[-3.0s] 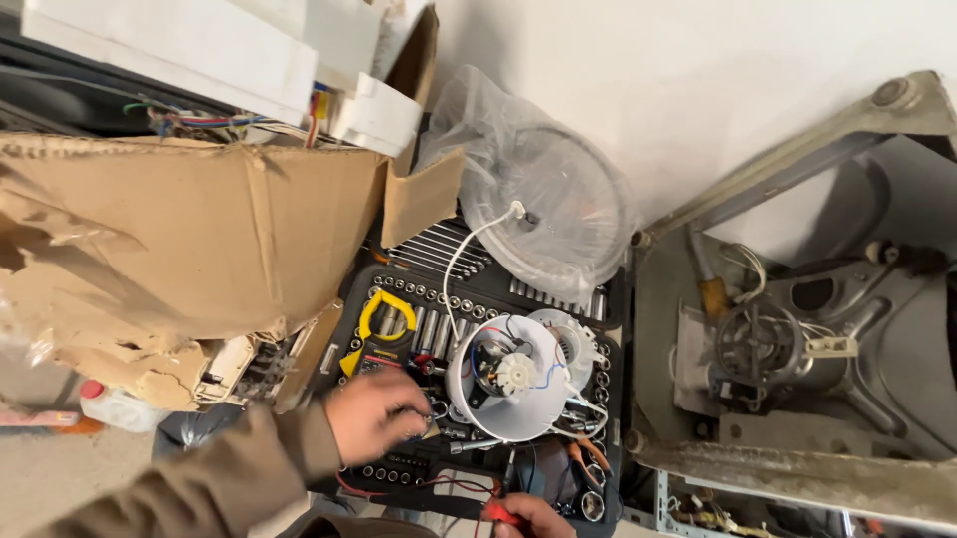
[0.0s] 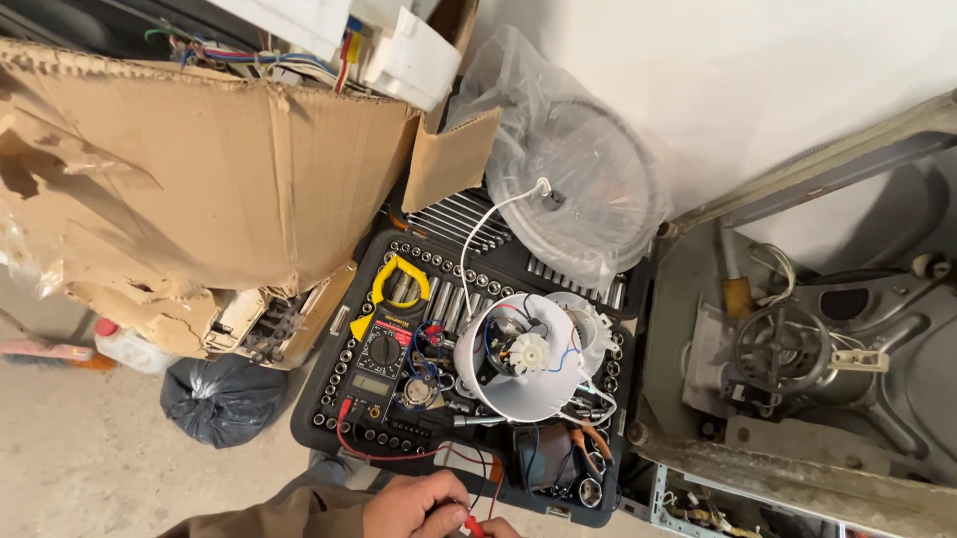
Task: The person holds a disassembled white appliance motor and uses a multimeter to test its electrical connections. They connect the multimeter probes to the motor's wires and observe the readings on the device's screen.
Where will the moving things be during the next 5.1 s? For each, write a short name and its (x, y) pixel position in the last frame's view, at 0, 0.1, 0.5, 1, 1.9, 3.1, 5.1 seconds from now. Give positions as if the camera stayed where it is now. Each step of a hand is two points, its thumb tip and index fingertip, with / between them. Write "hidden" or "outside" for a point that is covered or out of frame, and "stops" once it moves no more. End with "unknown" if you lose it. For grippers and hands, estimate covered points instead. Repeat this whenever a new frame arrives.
red multimeter probe: (471, 525) (465, 530) (462, 510) (499, 489) (521, 503) (515, 520) (543, 475)
black multimeter probe: hidden hidden hidden (470, 486) (465, 501) (458, 535) (463, 478)
left hand: (460, 514)/(461, 508) (458, 513)/(456, 504) (438, 481)/(436, 479) (463, 505)/(482, 480) (433, 485)/(426, 481) outside/(472, 520) (443, 491)/(426, 493)

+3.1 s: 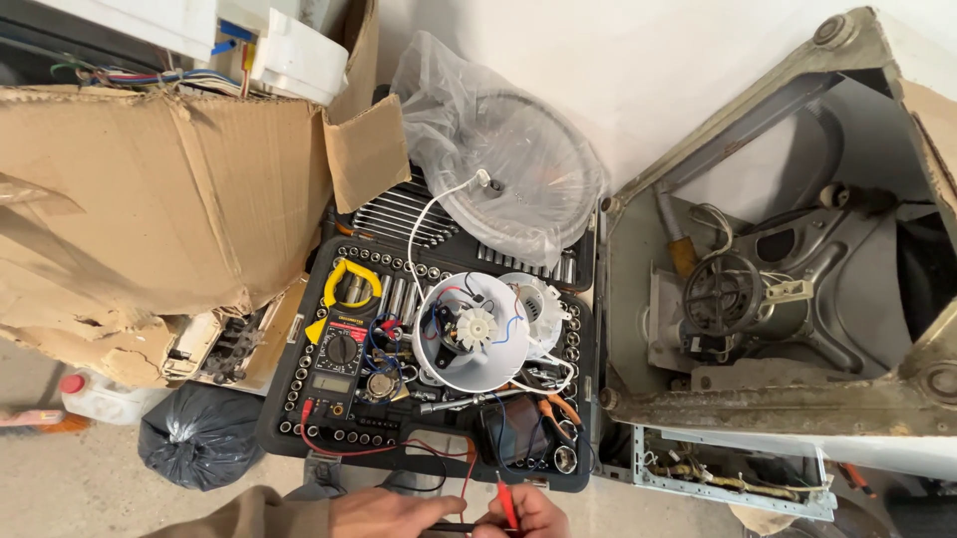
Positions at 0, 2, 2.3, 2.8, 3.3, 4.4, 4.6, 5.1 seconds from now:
red multimeter probe: (507, 504) (527, 455) (609, 378) (562, 294) (522, 274) (519, 284) (520, 285) (523, 293)
black multimeter probe: (450, 526) (443, 468) (439, 442) (420, 408) hidden hidden hidden hidden
left hand: outside/(457, 507) (425, 483)/(410, 490) (415, 466)/(410, 470) (394, 406)/(386, 418) (437, 335)/(426, 354) (455, 337)/(453, 344) (459, 345)/(453, 346) (451, 352)/(450, 352)
right hand: (484, 530)/(496, 504) (552, 468)/(553, 446) (614, 407)/(610, 364) (561, 289)/(546, 287) (519, 272)/(503, 276) (520, 274)/(504, 285) (515, 277)/(505, 287) (513, 295)/(507, 299)

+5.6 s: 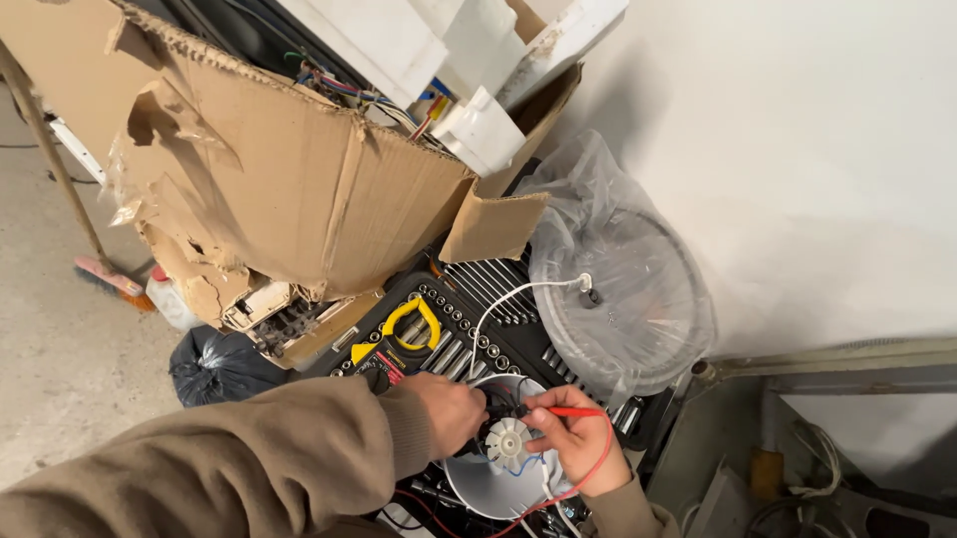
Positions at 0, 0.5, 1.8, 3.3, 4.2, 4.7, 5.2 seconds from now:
red multimeter probe: (565, 411) (572, 390) (577, 397) (564, 393) stops
left hand: (479, 423)/(462, 422) (469, 422)/(467, 420) (460, 431)/(464, 435) (473, 428)/(462, 428) (468, 424)/(464, 424) stops
right hand: (541, 409)/(537, 400) (561, 387)/(549, 388) (567, 395)/(559, 401) (549, 391)/(543, 396) (557, 394)/(553, 395) (554, 396)/(556, 392) (560, 389)/(557, 391)

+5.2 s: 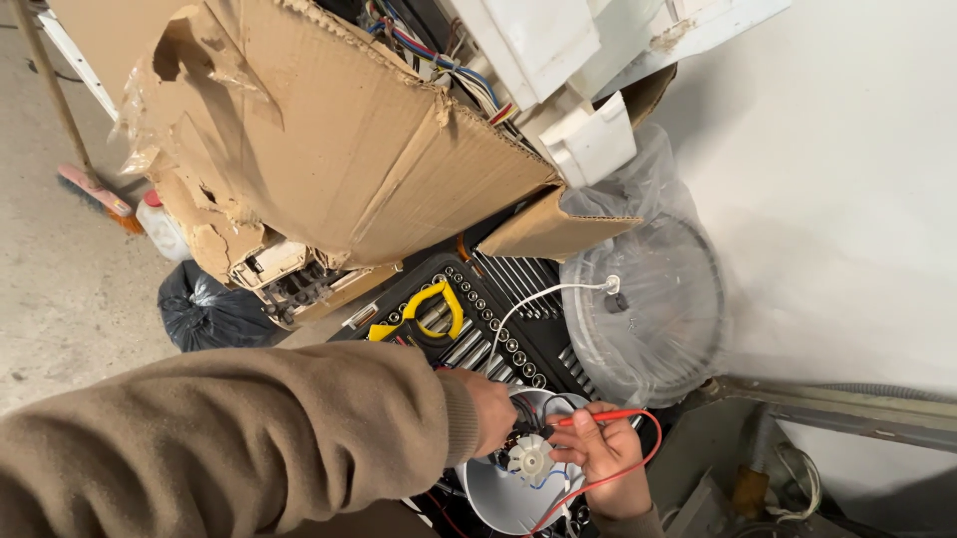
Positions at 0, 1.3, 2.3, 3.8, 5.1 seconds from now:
red multimeter probe: (588, 420) (583, 414) (618, 397) hidden hidden
left hand: (489, 439)/(482, 435) (480, 441)/(476, 441) (481, 441)/(474, 438) (467, 442)/(471, 442) (480, 427)/(469, 420)
right hand: (585, 412)/(578, 410) (556, 446)/(574, 417) (632, 415)/(625, 392) (551, 435)/(541, 419) (541, 443)/(544, 425)

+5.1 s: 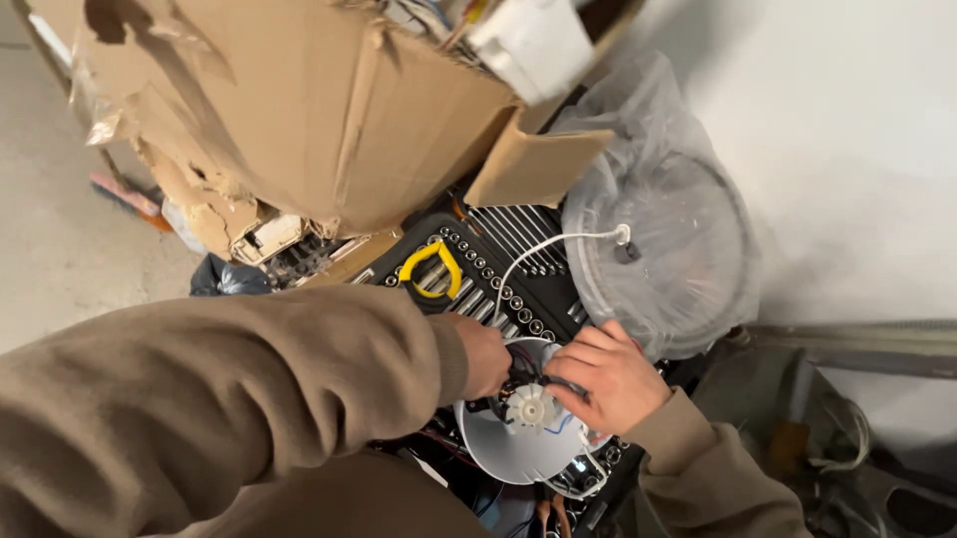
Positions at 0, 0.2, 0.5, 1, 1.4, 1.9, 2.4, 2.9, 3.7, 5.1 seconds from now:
left hand: (490, 385)/(480, 381) (496, 383)/(478, 378) (497, 380)/(477, 375) (498, 382)/(474, 378) (498, 384)/(480, 379) (497, 381)/(481, 375) (494, 379)/(477, 375) (489, 379)/(472, 373) (489, 369)/(488, 362) (488, 376)/(499, 368)

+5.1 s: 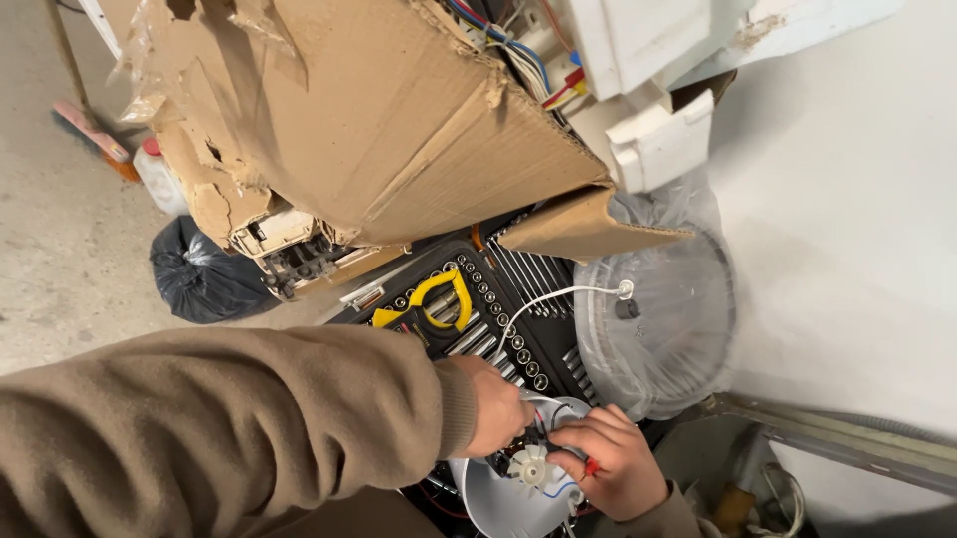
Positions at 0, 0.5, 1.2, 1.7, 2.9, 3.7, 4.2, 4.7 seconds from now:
left hand: (510, 433)/(516, 423) (500, 439)/(510, 431) (497, 442)/(512, 435) (498, 443)/(511, 439) (505, 449)/(511, 439) stops
right hand: (550, 462)/(557, 440) (547, 470)/(555, 447) (578, 456)/(572, 431) (556, 475)/(557, 446) stops

